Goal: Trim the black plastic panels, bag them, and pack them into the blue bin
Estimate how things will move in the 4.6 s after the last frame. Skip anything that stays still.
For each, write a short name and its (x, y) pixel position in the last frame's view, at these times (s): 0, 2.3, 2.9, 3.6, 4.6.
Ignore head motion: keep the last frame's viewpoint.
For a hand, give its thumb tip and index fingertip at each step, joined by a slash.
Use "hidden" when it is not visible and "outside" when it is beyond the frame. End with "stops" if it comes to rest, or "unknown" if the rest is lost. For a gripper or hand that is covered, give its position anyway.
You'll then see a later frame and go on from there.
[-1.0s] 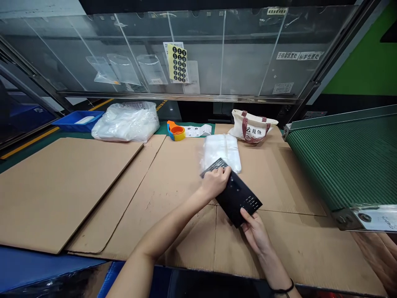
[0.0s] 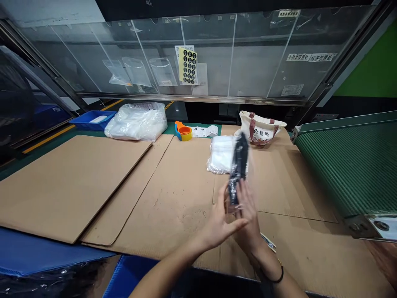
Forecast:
black plastic panel: (238, 170) (168, 185) stops
clear plastic bag: (238, 172) (168, 187) stops
black plastic panel: hidden (245, 214) (223, 240) (223, 248) (222, 250)
silver utility knife: (267, 242) hidden (247, 222) (240, 216) (240, 228)
left hand: (242, 217)/(235, 189) (223, 201)/(230, 201) (220, 228)/(223, 241) (219, 232)/(222, 248) (219, 233)/(222, 251)
right hand: (234, 203)/(230, 190) (276, 241)/(267, 234) (247, 226)/(249, 231) (254, 227)/(239, 204) (259, 242)/(240, 214)

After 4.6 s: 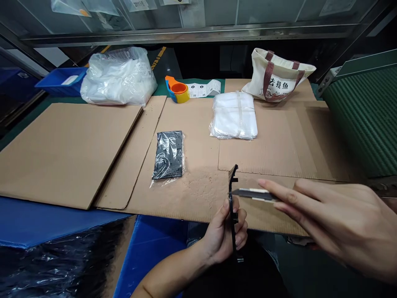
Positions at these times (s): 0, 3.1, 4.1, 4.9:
black plastic panel: (233, 214) (225, 189) (252, 189) (242, 186)
silver utility knife: (254, 195) (293, 190) stops
left hand: (229, 199)/(233, 214) (220, 199)/(225, 191) (200, 179)/(209, 176) (200, 172)/(202, 167)

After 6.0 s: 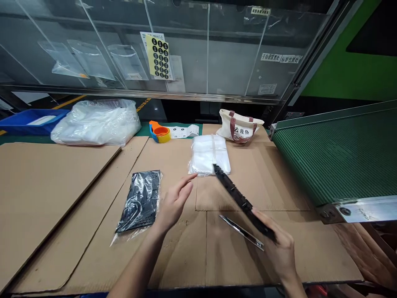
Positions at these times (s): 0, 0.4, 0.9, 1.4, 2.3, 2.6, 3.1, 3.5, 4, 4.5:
black plastic panel: (243, 203) (261, 198) (246, 194) (227, 190) (225, 185) (232, 185) (228, 192) (231, 195) (231, 196) (209, 210)
clear plastic bag: hidden hidden (207, 159) (208, 158) (203, 160) (207, 160) (210, 158) (208, 161) (210, 164) (192, 187)
left hand: (191, 183)/(197, 175) (206, 172)/(209, 172) (208, 166)/(204, 168) (210, 163)/(206, 166) (203, 149)/(202, 150) (203, 157)/(202, 156) (205, 167)/(208, 163) (207, 176)/(214, 165) (197, 177)/(204, 171) (208, 192)/(213, 190)
right hand: (264, 226)/(252, 214) (265, 221)/(262, 219) (251, 216)/(249, 219) (233, 206)/(229, 211) (229, 201)/(226, 206) (233, 204)/(231, 205) (235, 205)/(232, 203) (231, 221)/(233, 219) (234, 224)/(238, 225) (221, 226)/(222, 221)

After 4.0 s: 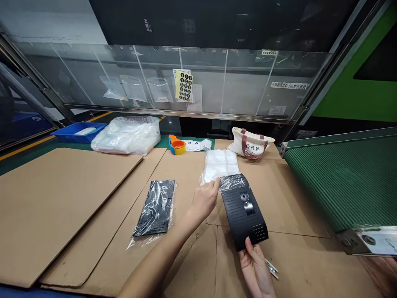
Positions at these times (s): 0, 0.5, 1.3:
black plastic panel: (243, 211) (221, 223) (223, 211)
clear plastic bag: (223, 177) (206, 198) (224, 213)
left hand: (211, 189)/(217, 183) (221, 204)/(225, 203) (235, 255)/(242, 249)
right hand: (246, 240)/(250, 243) (234, 240)/(234, 236) (229, 228)/(227, 229)

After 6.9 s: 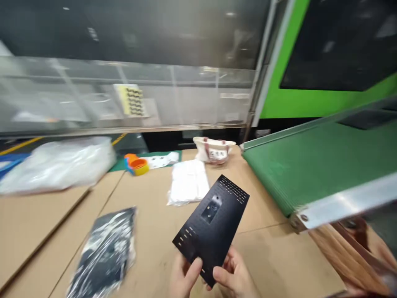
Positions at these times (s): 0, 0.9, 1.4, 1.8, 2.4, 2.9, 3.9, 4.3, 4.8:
black plastic panel: (212, 228) (174, 264) (182, 257) (186, 248) (174, 260) (167, 254) (177, 256) (217, 214) (244, 215)
right hand: (216, 277)/(208, 251) (216, 227)/(206, 233) (223, 225)/(213, 229) (225, 221)/(217, 221) (211, 244)/(201, 239) (198, 262)/(212, 223) (210, 254)/(209, 226) (229, 232)/(228, 228) (255, 231)/(255, 222)

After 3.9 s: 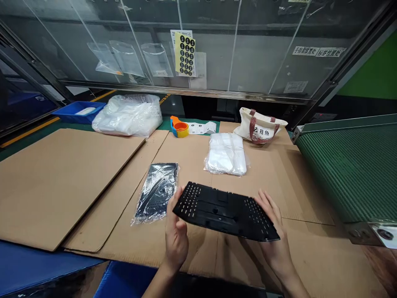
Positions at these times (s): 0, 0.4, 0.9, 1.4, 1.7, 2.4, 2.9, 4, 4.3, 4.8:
black plastic panel: (225, 213) (260, 191) (289, 200) (266, 192) (259, 188) (243, 182) (246, 184) (260, 184) (239, 198) (251, 195)
left hand: (179, 221)/(181, 190) (213, 160)/(216, 155) (234, 163)/(234, 167) (221, 164)/(218, 163) (225, 163)/(222, 162) (226, 163)/(223, 163) (227, 164)/(224, 164) (213, 145)/(209, 150) (224, 161)/(220, 161) (222, 169)/(230, 161)
right hand: (252, 222)/(254, 199) (273, 211)/(269, 206) (304, 221)/(298, 211) (275, 211)/(270, 203) (265, 209)/(260, 202) (249, 202)/(244, 203) (251, 203)/(245, 202) (269, 201)/(261, 197) (263, 210)/(257, 208) (259, 217)/(258, 214)

